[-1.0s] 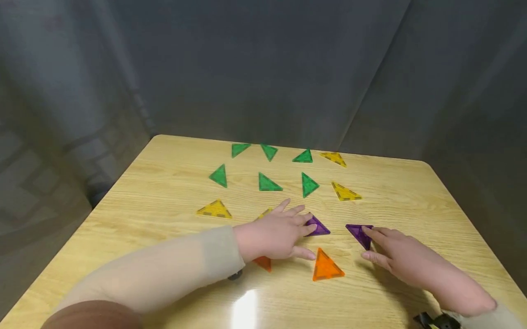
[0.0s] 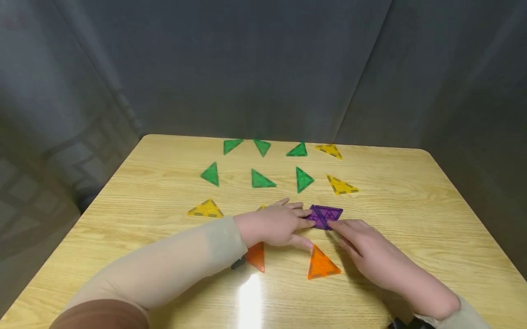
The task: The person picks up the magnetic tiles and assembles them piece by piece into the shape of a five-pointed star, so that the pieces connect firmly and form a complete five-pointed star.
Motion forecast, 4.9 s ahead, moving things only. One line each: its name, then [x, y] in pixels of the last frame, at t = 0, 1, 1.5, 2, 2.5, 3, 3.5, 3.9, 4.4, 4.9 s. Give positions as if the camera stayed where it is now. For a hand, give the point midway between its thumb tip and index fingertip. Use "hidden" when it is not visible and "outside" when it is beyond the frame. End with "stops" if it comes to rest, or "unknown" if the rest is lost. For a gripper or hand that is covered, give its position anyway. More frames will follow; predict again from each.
purple triangle tile: hidden hidden hidden [194, 244] [194, 244] [194, 244] [194, 244] [195, 245] [227, 259] [326, 306]
orange triangle tile: [321, 265] [346, 227] [341, 225] stops
orange triangle tile: [257, 257] [257, 257] [257, 257] [260, 253] [296, 250] [310, 239] stops
right hand: [335, 239] [350, 249] stops

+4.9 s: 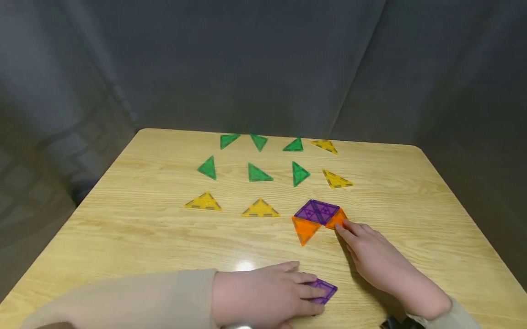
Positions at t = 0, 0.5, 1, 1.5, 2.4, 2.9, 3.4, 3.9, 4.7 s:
purple triangle tile: [323, 292] [343, 251] [341, 243] [333, 228] stops
yellow triangle tile: [204, 202] [204, 202] [204, 202] [204, 202] [204, 202] [209, 202] [215, 213] [223, 214] [220, 222]
yellow triangle tile: [260, 209] [260, 209] [260, 209] [260, 209] [260, 209] [255, 209] [254, 211] [241, 215] [236, 220]
left hand: [314, 326] [345, 281] [333, 260] [310, 262] [203, 207] [202, 205] [210, 222] [217, 232] [209, 208]
right hand: [345, 237] [352, 234] [349, 235] [350, 240] [312, 210] [270, 216] [262, 223] [246, 231] [249, 222]

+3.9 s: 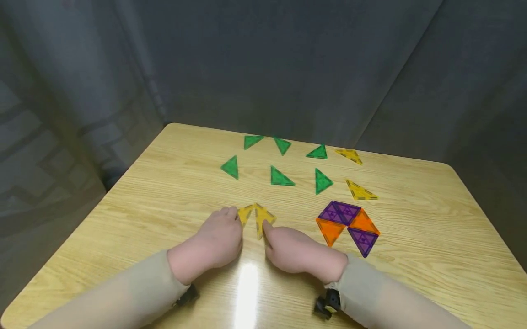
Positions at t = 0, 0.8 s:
left hand: [238, 232] [232, 208]

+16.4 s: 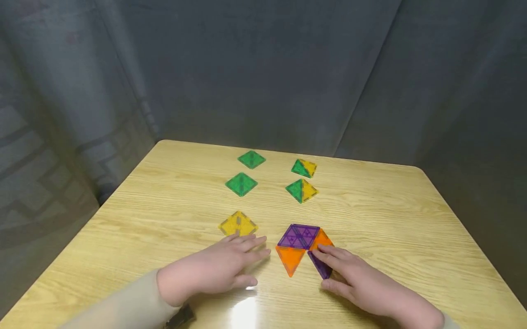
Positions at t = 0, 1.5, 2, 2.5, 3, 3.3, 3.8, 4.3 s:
orange triangle tile: [322, 241] [322, 241] [321, 241] [321, 229] [321, 229] [321, 230] [321, 241] [321, 241]
left hand: [266, 268] [275, 238] [288, 245] unknown
right hand: [321, 267] [353, 248] [338, 241] [309, 250] [308, 252] [308, 252] [352, 225] [355, 247]

